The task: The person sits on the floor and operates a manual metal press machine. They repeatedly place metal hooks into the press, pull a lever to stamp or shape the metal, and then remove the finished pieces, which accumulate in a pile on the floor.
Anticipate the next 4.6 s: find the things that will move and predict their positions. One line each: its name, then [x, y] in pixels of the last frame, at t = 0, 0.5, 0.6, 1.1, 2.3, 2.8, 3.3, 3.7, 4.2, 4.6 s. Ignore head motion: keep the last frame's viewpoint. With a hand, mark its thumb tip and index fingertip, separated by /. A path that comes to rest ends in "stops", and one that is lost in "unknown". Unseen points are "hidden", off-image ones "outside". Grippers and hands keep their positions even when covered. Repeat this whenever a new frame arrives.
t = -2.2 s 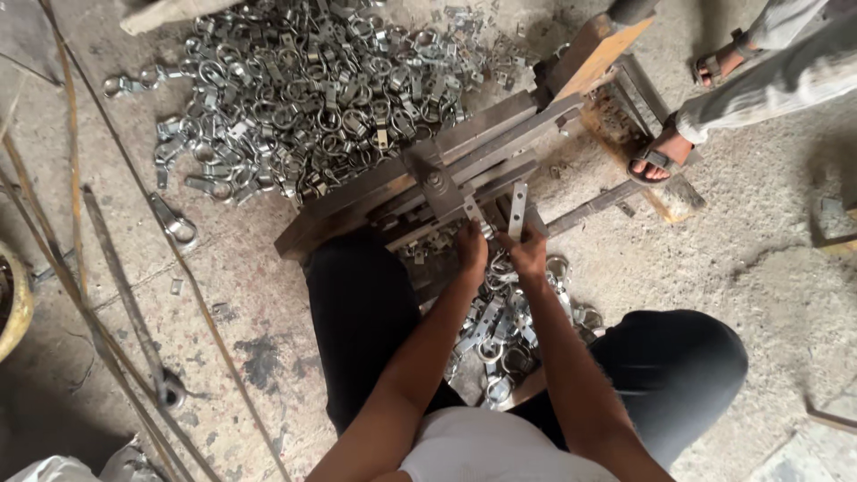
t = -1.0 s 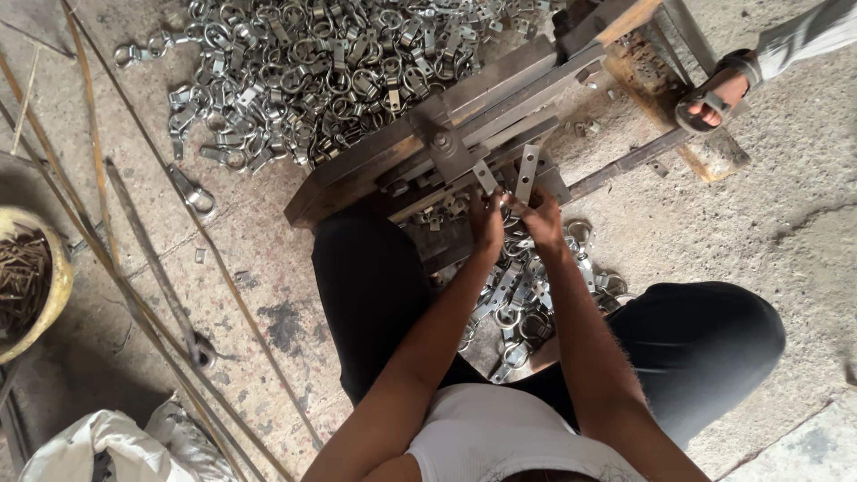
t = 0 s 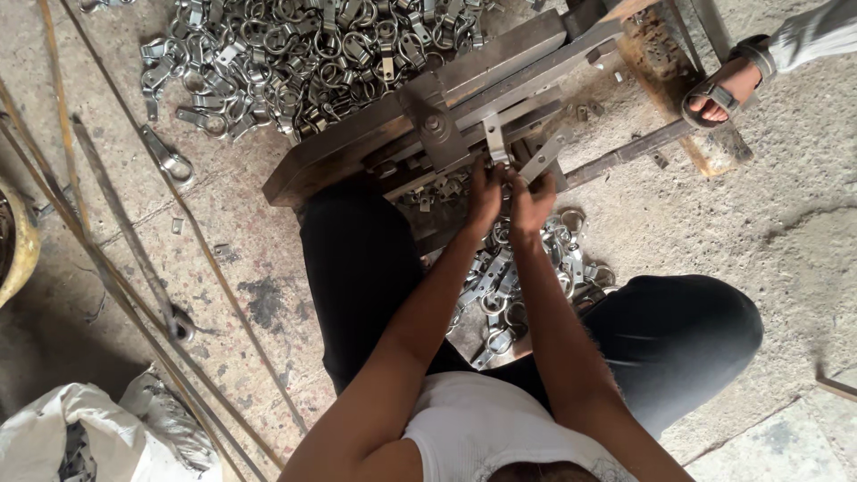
metal hook with ring and flat strap: [497, 146] [481, 163] [481, 163] [489, 169] hidden hidden hidden hidden hidden hidden
metal hook with ring and flat strap: [538, 163] [530, 157] [531, 157] [541, 190] [497, 157] [483, 166] [492, 177] [494, 176] [490, 169] [507, 164]
metal hook with ring and flat strap: hidden hidden hidden hidden hidden hidden hidden hidden [514, 263] [546, 222]
left hand: [503, 156]/[498, 144] [482, 165]/[474, 155] [483, 164]/[475, 154] [486, 158]/[481, 153] [483, 184]/[472, 171] [485, 182]/[483, 173] [500, 182]/[495, 180] [499, 182]/[495, 177] [504, 175]/[485, 169] [514, 179]/[511, 170]
right hand: [513, 173]/[525, 164] [506, 180]/[514, 166] [506, 179]/[514, 166] [560, 171]/[565, 169] [485, 177]/[509, 147] [481, 175]/[491, 152] [531, 203]/[551, 190] [555, 210]/[555, 199] [512, 221]/[506, 218] [541, 203]/[534, 188]

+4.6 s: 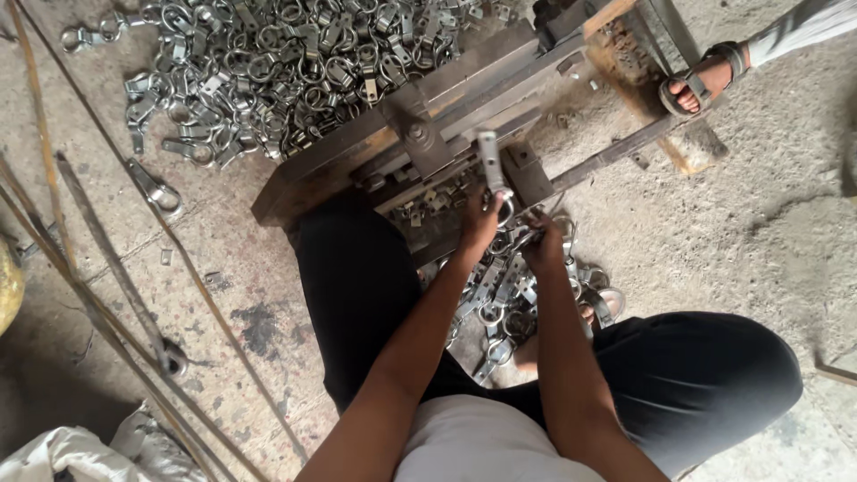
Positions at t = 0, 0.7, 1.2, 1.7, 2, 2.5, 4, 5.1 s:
metal hook with ring and flat strap: [494, 174] [489, 164] [474, 170] [480, 177] [478, 175] [476, 170] hidden hidden
metal hook with ring and flat strap: [537, 229] [531, 190] [514, 189] [560, 209] [551, 214] [540, 218] [490, 164] [473, 181]
left hand: [502, 188]/[499, 180] [489, 167]/[486, 162] [471, 174]/[472, 168] [469, 169]/[471, 169] [470, 164]/[478, 170] [468, 162]/[478, 166] [484, 266]/[484, 259] [486, 265]/[486, 253]
right hand: [530, 210]/[522, 196] [511, 215]/[513, 195] [500, 219]/[496, 198] [575, 193]/[566, 186] [569, 199]/[557, 202] [550, 203]/[532, 196] [484, 194]/[503, 169] [472, 208]/[484, 177]

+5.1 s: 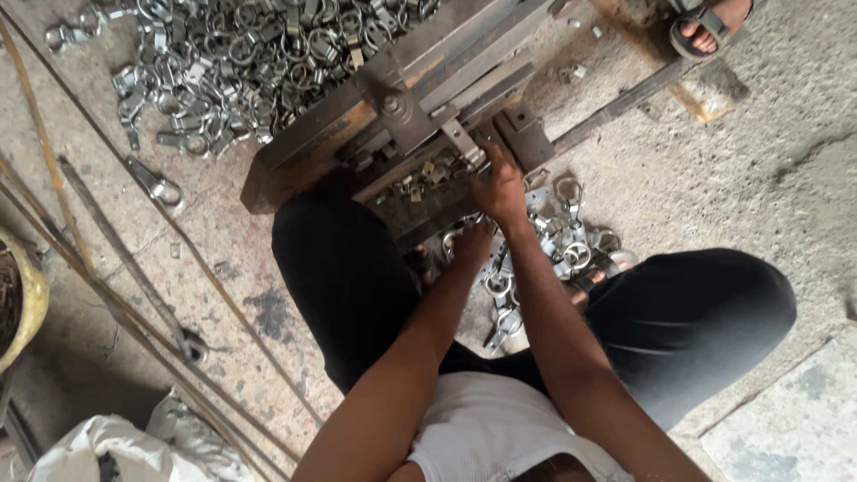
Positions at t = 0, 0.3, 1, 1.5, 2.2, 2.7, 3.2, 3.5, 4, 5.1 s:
metal hook with ring and flat strap: [466, 147] [503, 121] [481, 117] [455, 134] [456, 131] [547, 186] outside [258, 37] stops
metal hook with ring and flat strap: [465, 233] [466, 231] [463, 233] [458, 238] [442, 250] [480, 208] [479, 128] [477, 126] [462, 140] [479, 149]
left hand: [490, 234]/[491, 222] [493, 240]/[492, 228] [489, 266]/[492, 259] [442, 267]/[447, 253] [432, 229]/[442, 219] [500, 191]/[499, 173] [478, 153]/[476, 141] [486, 156]/[481, 126] [474, 152]/[471, 141] [492, 165]/[484, 156]
right hand: [469, 177]/[479, 143] [498, 160]/[517, 136] [475, 143]/[492, 114] [449, 153]/[465, 118] [443, 152]/[466, 116] [566, 140]/[576, 143] [480, 162]/[479, 135] [483, 149]/[489, 125] [476, 157]/[472, 130] [495, 218]/[514, 207]

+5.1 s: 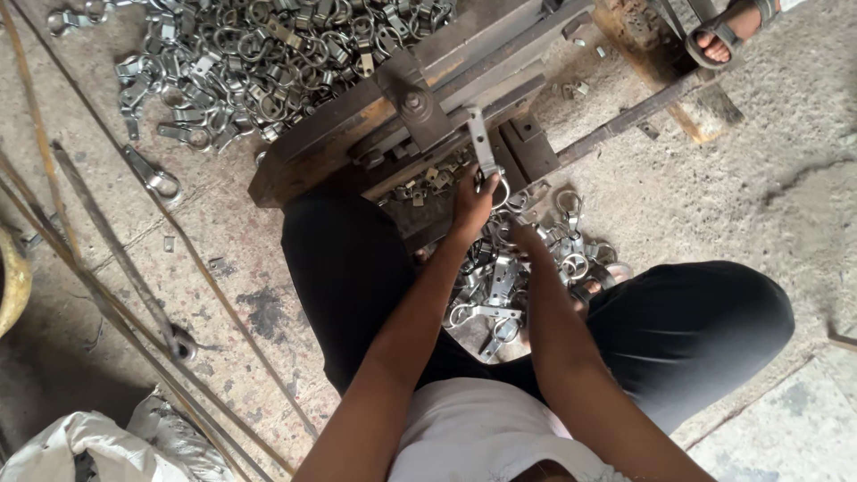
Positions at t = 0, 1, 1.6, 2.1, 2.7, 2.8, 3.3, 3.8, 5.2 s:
metal hook with ring and flat strap: hidden [533, 250] [604, 176] [564, 161] [491, 137] [492, 132] [471, 145] [479, 164] [480, 146]
left hand: [498, 174]/[491, 165] [472, 143]/[473, 142] [469, 141]/[476, 148] [509, 168]/[502, 160] [493, 186]/[494, 181] [494, 180]/[488, 177] [484, 154]/[485, 154] [476, 157]/[482, 162] [479, 139]/[482, 141]
right hand: [498, 227]/[516, 216] [525, 234]/[563, 218] [588, 174]/[612, 167] [549, 180]/[561, 161] [495, 183]/[506, 143] [493, 179]/[506, 140] [485, 184]/[482, 137] [531, 184]/[538, 185] [472, 281]/[457, 259]

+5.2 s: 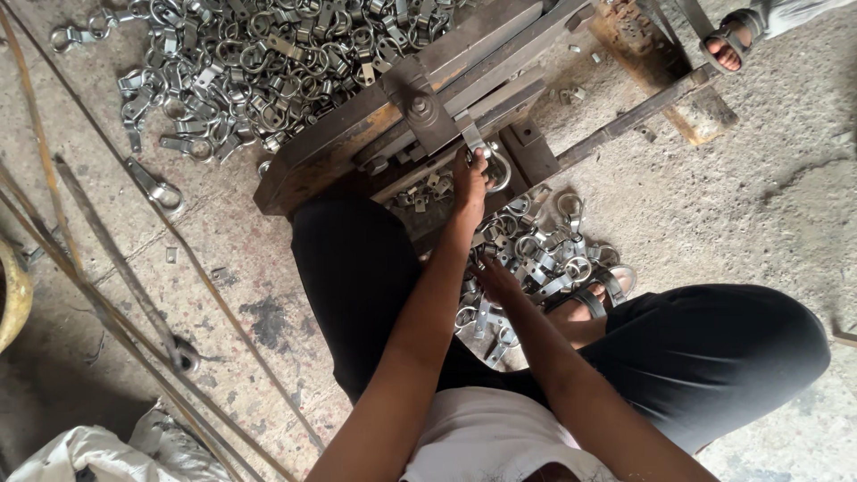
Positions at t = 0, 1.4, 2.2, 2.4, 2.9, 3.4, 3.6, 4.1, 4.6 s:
metal hook with ring and flat strap: [481, 151] [481, 150] [522, 121] hidden hidden hidden hidden hidden hidden
metal hook with ring and flat strap: [486, 256] [560, 208] [566, 188] [511, 141] [492, 138] [474, 155] [482, 168] [490, 159] [491, 142]
left hand: [480, 144]/[483, 146] [476, 140]/[479, 144] [532, 177]/[502, 134] [505, 200]/[493, 149] [503, 169]/[486, 170] [496, 165]/[489, 155] [495, 166]/[484, 160] [502, 172]/[493, 163] [501, 142]/[501, 141]
right hand: [475, 286]/[459, 264] [525, 214]/[549, 189] [562, 180]/[570, 171] [510, 182]/[522, 162] [492, 172]/[506, 144] [490, 184]/[491, 156] [549, 171]/[554, 157] [514, 269]/[515, 255] [502, 229]/[491, 230]

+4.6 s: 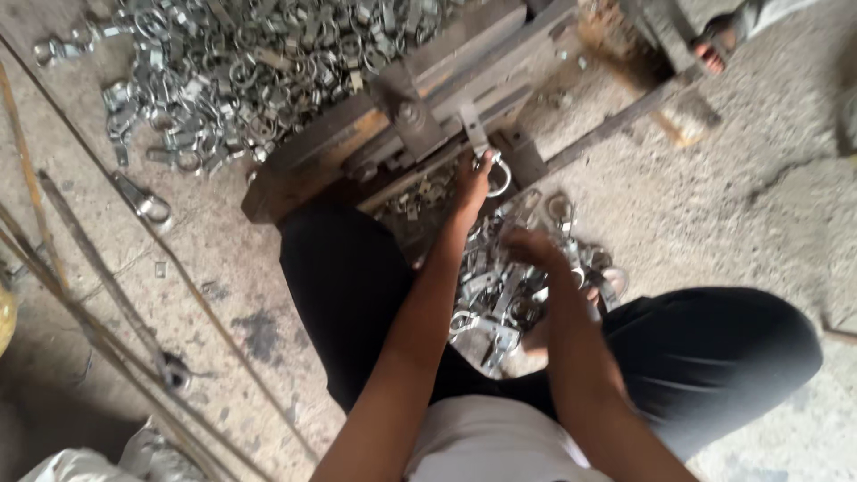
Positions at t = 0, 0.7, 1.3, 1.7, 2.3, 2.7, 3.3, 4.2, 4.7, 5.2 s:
metal hook with ring and flat strap: [482, 147] [468, 157] [468, 160] [528, 121] hidden hidden hidden hidden hidden hidden
metal hook with ring and flat strap: hidden hidden [550, 199] [539, 213] [489, 143] [478, 145] [469, 159] [470, 159] [464, 157] [457, 156]
left hand: [492, 147]/[492, 147] [468, 139]/[465, 137] [474, 150]/[467, 149] [532, 169]/[503, 130] [474, 233]/[471, 230] [474, 237]/[470, 230] [477, 236]/[471, 224] [474, 237]/[472, 231] [362, 80]/[327, 76] [365, 77]/[328, 81]
right hand: [495, 234]/[485, 235] [495, 264]/[507, 254] [558, 189]/[550, 182] [554, 194]/[537, 184] [481, 168]/[498, 137] [472, 172]/[488, 142] [465, 180]/[482, 152] [464, 181]/[475, 145] [460, 184]/[471, 146] [452, 184]/[461, 146]

